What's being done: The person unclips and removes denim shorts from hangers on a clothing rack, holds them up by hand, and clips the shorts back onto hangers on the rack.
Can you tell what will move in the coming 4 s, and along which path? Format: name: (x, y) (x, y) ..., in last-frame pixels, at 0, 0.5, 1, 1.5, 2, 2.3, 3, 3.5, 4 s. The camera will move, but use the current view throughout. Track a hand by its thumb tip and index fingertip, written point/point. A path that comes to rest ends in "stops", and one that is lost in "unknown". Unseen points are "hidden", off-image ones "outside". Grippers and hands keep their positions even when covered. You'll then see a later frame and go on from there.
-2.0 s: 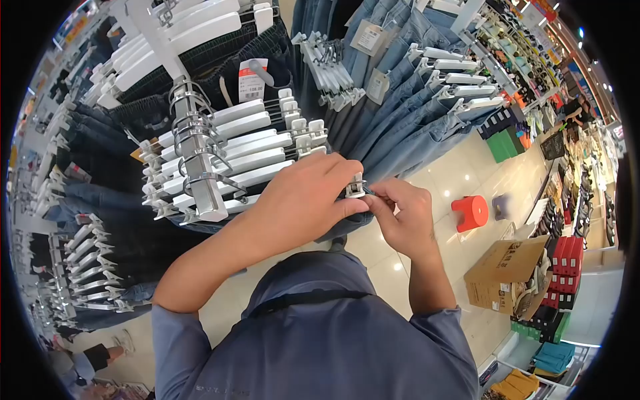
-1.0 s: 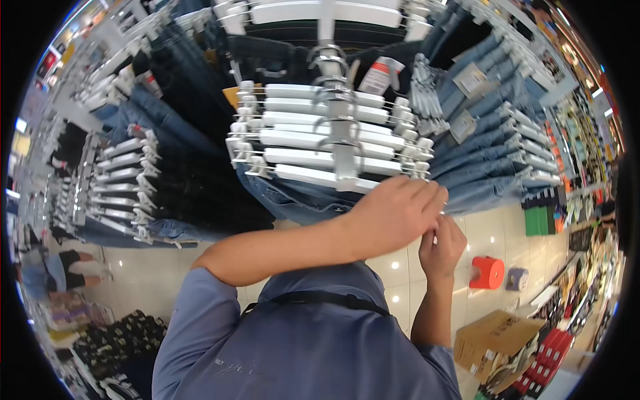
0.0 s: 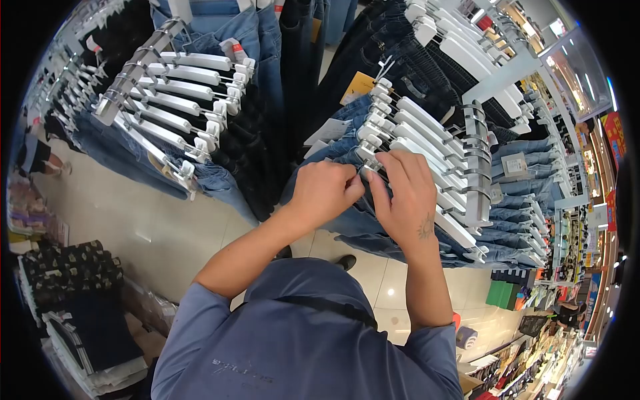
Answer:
blue jeans with button waist: (355, 218) (367, 221) (346, 229) (347, 226) (348, 221) (345, 211) (393, 223) (374, 230) (412, 252)
white clip hanger: (440, 218) (441, 219) (432, 220) (436, 222) (435, 216) (434, 213) (427, 217) stops
left hand: (360, 182)/(344, 187) (352, 198)/(341, 201) (332, 209)/(320, 214) (331, 209)/(318, 215) (331, 205)/(321, 210) (334, 190)/(324, 196) (335, 193)/(323, 174) (320, 216)/(314, 202) (429, 258)/(432, 247)
right hand: (377, 175)/(382, 158) (388, 190)/(398, 172) (353, 204)/(364, 180) (354, 201)/(367, 178) (351, 206)/(365, 175) (358, 206)/(375, 162) (425, 269)/(447, 261) (418, 252)/(418, 246) (426, 268)/(431, 264)

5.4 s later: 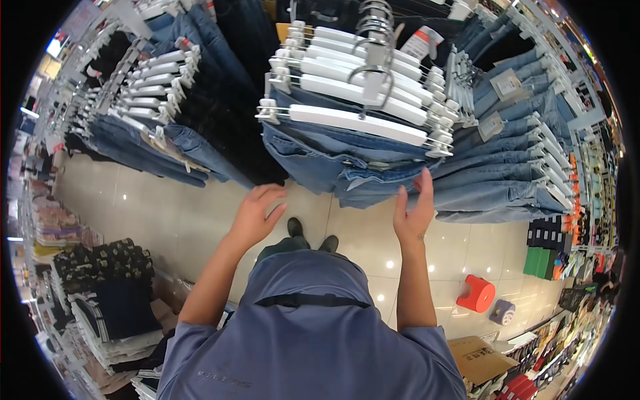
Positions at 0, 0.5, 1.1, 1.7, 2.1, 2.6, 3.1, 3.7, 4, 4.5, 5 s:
blue jeans with button waist: (345, 172) (265, 158) (108, 155) stops
left hand: (284, 207)/(283, 196) (246, 224)/(246, 217) (181, 224)/(182, 220) (158, 222)/(159, 219) (132, 182)/(133, 180) (104, 120)/(103, 104) (116, 134)/(116, 130) (83, 155)/(86, 156) (80, 140)/(80, 138) (84, 141)/(88, 139) (73, 151)/(80, 145)
right hand: (407, 188)/(423, 170) (374, 178)/(384, 155) (211, 216)/(207, 204) (171, 204)/(170, 201) (151, 172)/(150, 170) (145, 161)/(148, 158) (142, 172)/(147, 167) (99, 154)/(100, 147) (94, 146)/(96, 137) (98, 142)/(101, 138) (92, 141)/(97, 137)

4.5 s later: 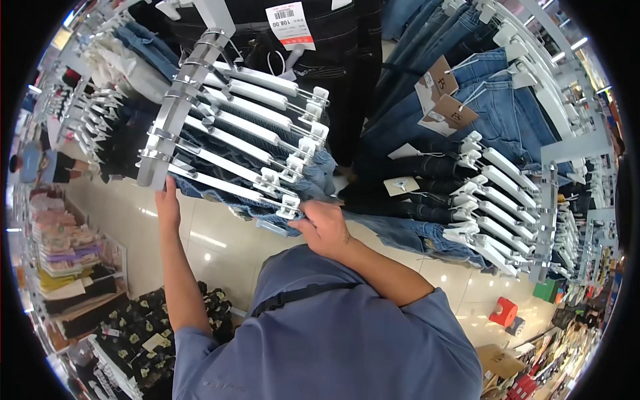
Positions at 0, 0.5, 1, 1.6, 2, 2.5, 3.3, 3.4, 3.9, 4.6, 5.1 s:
denim shorts with drawstring waist: (240, 205) (226, 221) (191, 238) (170, 247) (167, 241) (172, 235) (193, 239) (192, 240) (185, 254) (186, 262) (268, 325)
white clip hanger: (220, 185) (203, 196) (169, 217) (157, 235) (158, 232) (162, 220) (176, 172) (179, 170) (193, 167) (198, 174) (198, 174)
left hand: (167, 174)/(171, 168) (143, 199)/(158, 185) (106, 238)/(128, 216) (106, 238)/(122, 211) (107, 234)/(121, 207) (114, 221)/(127, 199) (122, 238)/(144, 227) (121, 241)/(144, 229) (120, 251)/(140, 240) (94, 247)/(109, 225) (139, 276)/(149, 253)
right hand: (294, 225)/(300, 214) (293, 228)/(297, 215) (258, 248)/(271, 235) (81, 225)/(97, 215) (79, 219)/(101, 219) (69, 209)/(89, 213) (236, 235)/(253, 218) (236, 231)/(250, 215) (253, 229)/(265, 220) (248, 307)/(247, 291) (346, 398)/(349, 385)

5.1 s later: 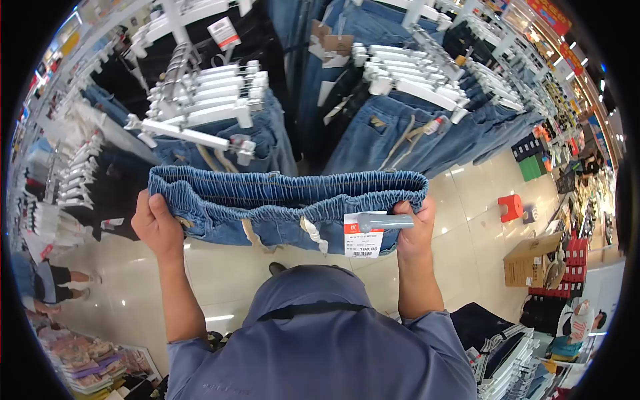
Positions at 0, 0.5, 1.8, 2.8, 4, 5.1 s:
denim shorts with drawstring waist: (288, 208) (413, 240) (425, 216) (410, 149) (400, 129) (370, 112)
white clip hanger: (425, 94) (425, 94) (425, 94) (425, 94) (425, 94) (411, 99)
left hand: (157, 191)/(162, 194) (285, 199)/(273, 192) (361, 210)/(357, 212) (358, 115)/(361, 128) (401, 134)/(397, 134) (373, 113)/(369, 115)
right hand: (396, 203)/(386, 191) (497, 239)/(471, 228) (490, 209)/(475, 198) (472, 151)/(461, 154) (434, 102)/(435, 94) (395, 93)/(392, 73)

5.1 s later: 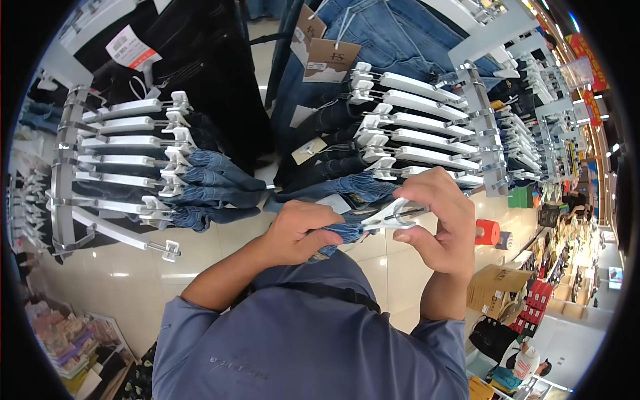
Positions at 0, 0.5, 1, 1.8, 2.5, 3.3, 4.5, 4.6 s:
denim shorts with drawstring waist: (342, 230) (353, 229) (363, 224) (352, 226) (408, 220) (459, 234) (454, 243) (417, 213)
white clip hanger: (415, 210) (424, 211) (410, 205) (426, 201) (416, 184) (408, 170) (416, 184) (416, 181)
left hand: (344, 242)/(340, 229) (348, 247)/(347, 223) (366, 227)/(342, 207) (362, 216)/(338, 186) (334, 180)/(325, 160) (513, 197)/(519, 176) (513, 221)/(518, 204) (506, 217)/(518, 201)
right hand: (389, 242)/(402, 193) (401, 245)/(416, 197) (397, 235)/(414, 190) (382, 224)/(385, 215) (457, 232)/(452, 225) (480, 241)/(471, 230) (481, 233)/(473, 225) (472, 226)/(466, 221)

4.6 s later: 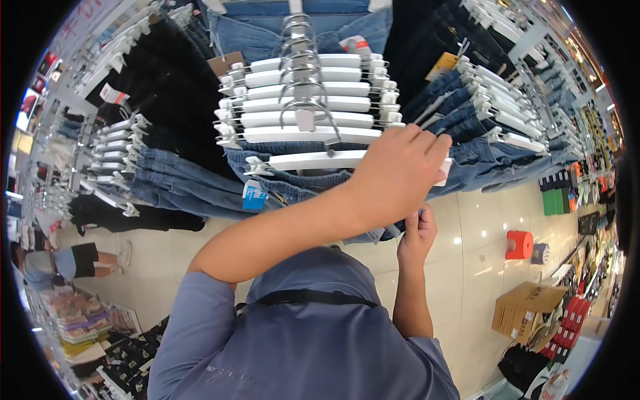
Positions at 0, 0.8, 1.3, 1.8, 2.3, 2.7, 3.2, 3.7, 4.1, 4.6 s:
denim shorts with drawstring waist: (320, 190) (324, 200) (280, 213) (241, 228) (241, 219) (231, 212) (233, 210) (244, 215) (234, 216) (235, 212)
white clip hanger: (330, 159) (371, 154) (355, 165) (319, 159) (301, 155) (282, 159) (299, 157) (326, 164) (305, 158) (280, 161)
left hand: (434, 178)/(445, 146) (279, 198)/(268, 184) (255, 221)/(253, 211) (233, 223)/(231, 214) (229, 215)/(230, 194) (223, 211)/(230, 166) (225, 210)/(226, 170) (240, 204)/(244, 181) (219, 203)/(227, 180) (221, 188)/(229, 171)
right hand: (411, 208)/(406, 203) (393, 198)/(392, 197) (333, 214)/(336, 203) (220, 211)/(211, 186) (216, 200)/(207, 176) (215, 197)/(203, 168) (206, 198)/(195, 166) (227, 195)/(213, 169) (203, 185)/(197, 165) (192, 176)/(187, 154)

